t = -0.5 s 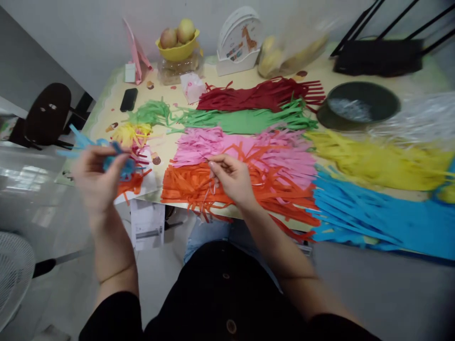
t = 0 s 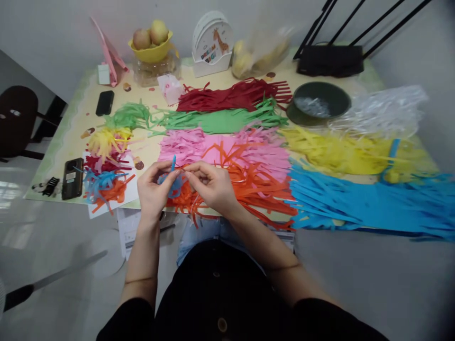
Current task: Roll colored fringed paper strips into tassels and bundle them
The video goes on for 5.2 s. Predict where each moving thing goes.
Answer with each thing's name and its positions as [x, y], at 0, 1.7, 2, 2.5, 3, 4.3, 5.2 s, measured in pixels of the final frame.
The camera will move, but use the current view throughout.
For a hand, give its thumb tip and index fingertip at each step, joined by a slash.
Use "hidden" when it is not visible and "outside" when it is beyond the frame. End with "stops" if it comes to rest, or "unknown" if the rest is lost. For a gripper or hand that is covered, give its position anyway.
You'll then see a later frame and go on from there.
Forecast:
thin threading needle with string: [182, 170] [205, 148] [196, 151] [193, 158] [188, 161] [186, 168] [214, 141]
blue paper tassel: [173, 180] [162, 188] [161, 191] [162, 189] [185, 187] hidden [152, 181]
dark red paper tassel: [100, 165] [106, 162] [103, 162] [32, 159] [179, 171] [164, 173] [164, 167]
orange paper tassel: [112, 193] [112, 193] [130, 161] [139, 159] stops
blue paper tassel: [100, 181] hidden [120, 168] [106, 191] stops
left hand: [179, 171]/[173, 166] [116, 166]/[116, 166] [101, 152]/[95, 153] [78, 145]/[67, 134] [183, 162]/[178, 156] [189, 177]/[188, 177] unknown
right hand: [185, 174]/[183, 176] [204, 155]/[207, 157] [197, 158]/[201, 161] [191, 163]/[195, 166] [188, 165]/[194, 172] [184, 170]/[187, 172] [211, 148]/[216, 151]

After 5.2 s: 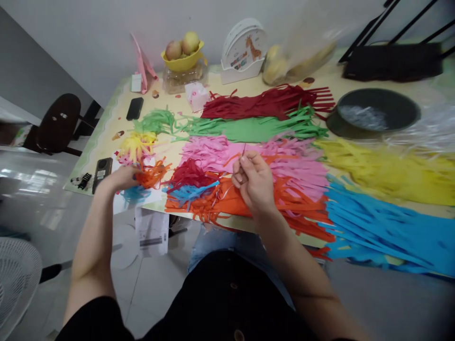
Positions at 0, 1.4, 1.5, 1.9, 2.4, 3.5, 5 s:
thin threading needle with string: [243, 151] [200, 158] [201, 159] [204, 162] [206, 164] [242, 142] [215, 157]
dark red paper tassel: [191, 174] hidden hidden hidden hidden [181, 186] hidden
pink paper tassel: hidden [194, 172] [199, 173] [206, 179] [207, 182] [201, 176] hidden
yellow paper tassel: [135, 145] [135, 145] [135, 145] [135, 145] [135, 145] [135, 145] [204, 178]
right hand: [239, 158]/[243, 160] [206, 165]/[206, 167] [205, 164]/[206, 167] [206, 167]/[209, 171] [208, 169]/[211, 173] [236, 151]/[236, 153] [215, 161]/[211, 160]

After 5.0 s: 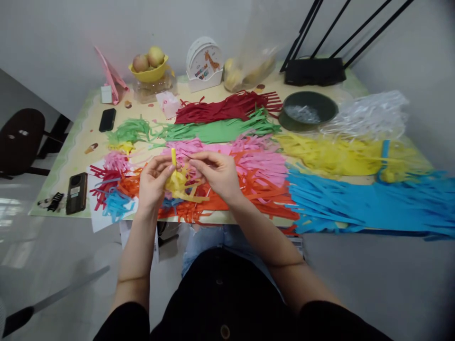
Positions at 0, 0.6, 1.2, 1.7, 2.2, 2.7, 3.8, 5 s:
thin threading needle with string: [187, 161] [185, 164] [184, 167] [186, 166] [208, 141] [205, 145] [182, 162] [204, 151]
yellow paper tassel: [177, 181] [178, 183] [184, 187] [179, 184] [182, 185] [179, 171] [177, 190] [176, 186]
green paper tassel: [129, 132] [129, 132] [129, 132] [129, 132] [129, 132] [135, 127] [166, 168] [157, 201]
left hand: [180, 167]/[174, 161] [175, 169]/[171, 162] [181, 172]/[178, 168] [177, 170]/[176, 166] [182, 178]/[183, 179] [134, 130]/[132, 132] [172, 162]/[173, 155] [123, 189]/[126, 187]
right hand: [188, 164]/[184, 164] [188, 168]/[184, 171] [186, 169]/[183, 166] [185, 168]/[179, 159] [204, 146]/[207, 151] [205, 150]/[208, 154] [182, 165]/[188, 168] [202, 160]/[208, 159]

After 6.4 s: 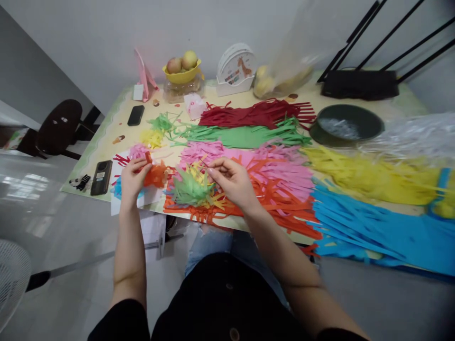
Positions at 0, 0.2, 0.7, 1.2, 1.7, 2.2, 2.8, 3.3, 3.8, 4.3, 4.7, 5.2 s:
thin threading needle with string: [205, 165] [195, 170] [198, 169] [200, 169] [200, 168] [200, 168] [211, 164] [217, 158] [187, 173] [193, 172] stops
green paper tassel: [191, 189] [190, 194] [193, 196] [195, 195] [195, 197] [196, 195] [200, 197] [199, 197] [195, 200] [201, 199] stops
orange paper tassel: [156, 174] [175, 174] [183, 174] [183, 173] [182, 175] [181, 175] [185, 180] [185, 184] [187, 190] hidden hidden hidden
blue paper tassel: [121, 189] [121, 189] [121, 189] [121, 189] [121, 189] [121, 189] [121, 189] [131, 191] [175, 192] [185, 195] stops
left hand: [151, 167]/[150, 166] [171, 172]/[167, 169] [191, 171]/[189, 162] [191, 170]/[188, 162] [191, 170]/[187, 163] [189, 171]/[191, 163] [195, 190]/[198, 188] [122, 170]/[120, 174] [179, 172]/[175, 166] [185, 171]/[183, 172] stops
right hand: [206, 170]/[209, 172] [198, 176]/[199, 178] [202, 174]/[202, 178] [202, 174]/[202, 178] [203, 174]/[203, 178] [202, 174]/[204, 178] [209, 166]/[213, 168] [216, 163]/[218, 165] [190, 179]/[191, 183] [196, 175]/[197, 179] stops

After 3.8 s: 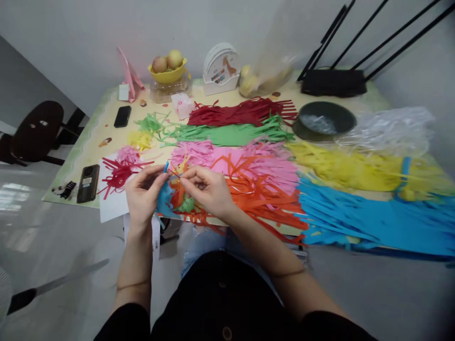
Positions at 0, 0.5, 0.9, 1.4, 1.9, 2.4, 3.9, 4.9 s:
thin threading needle with string: [177, 175] [183, 174] [184, 173] [183, 172] [187, 172] [215, 148] [187, 168] [191, 173]
blue paper tassel: [165, 196] [174, 200] [174, 200] [174, 201] [179, 198] [181, 199] [187, 170] [179, 171]
dark red paper tassel: [119, 174] [119, 174] [119, 174] [119, 174] [119, 174] [119, 174] [169, 176] [160, 180]
left hand: [169, 175]/[165, 169] [175, 174]/[173, 174] [175, 174]/[173, 176] [174, 174]/[173, 177] [183, 177]/[180, 180] [181, 185]/[184, 185] [181, 171]/[177, 165] [193, 190]/[191, 195]
right hand: [180, 181]/[182, 185] [186, 177]/[187, 181] [188, 178]/[189, 182] [187, 177]/[188, 182] [185, 176]/[186, 177] [208, 158]/[209, 162] [191, 172]/[191, 178] [192, 174]/[197, 177]

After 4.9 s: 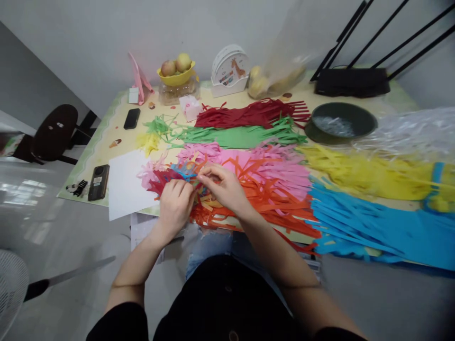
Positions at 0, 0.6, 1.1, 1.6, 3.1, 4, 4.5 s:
thin threading needle with string: [197, 175] [210, 160] [200, 158] [197, 167] [203, 162] [189, 163] [194, 167]
dark red paper tassel: [166, 181] [183, 199] [192, 208] [196, 206] [190, 195] [198, 209] [200, 208]
pink paper tassel: [149, 174] [143, 173] [192, 184] [183, 176] [189, 157] [188, 194] [194, 196]
yellow paper tassel: [149, 141] [149, 141] [149, 141] [149, 141] [150, 142] [183, 170] [190, 171]
left hand: [198, 191]/[196, 196] [145, 165]/[145, 166] [184, 181]/[183, 178] [189, 170]/[186, 166] [144, 145]/[144, 152] [183, 166]/[181, 159] [186, 170]/[190, 165]
right hand: [198, 176]/[203, 178] [210, 165]/[211, 168] [196, 168]/[196, 167] [197, 169]/[198, 171] [205, 162]/[207, 167] [193, 169]/[193, 172] [193, 169]/[193, 162]

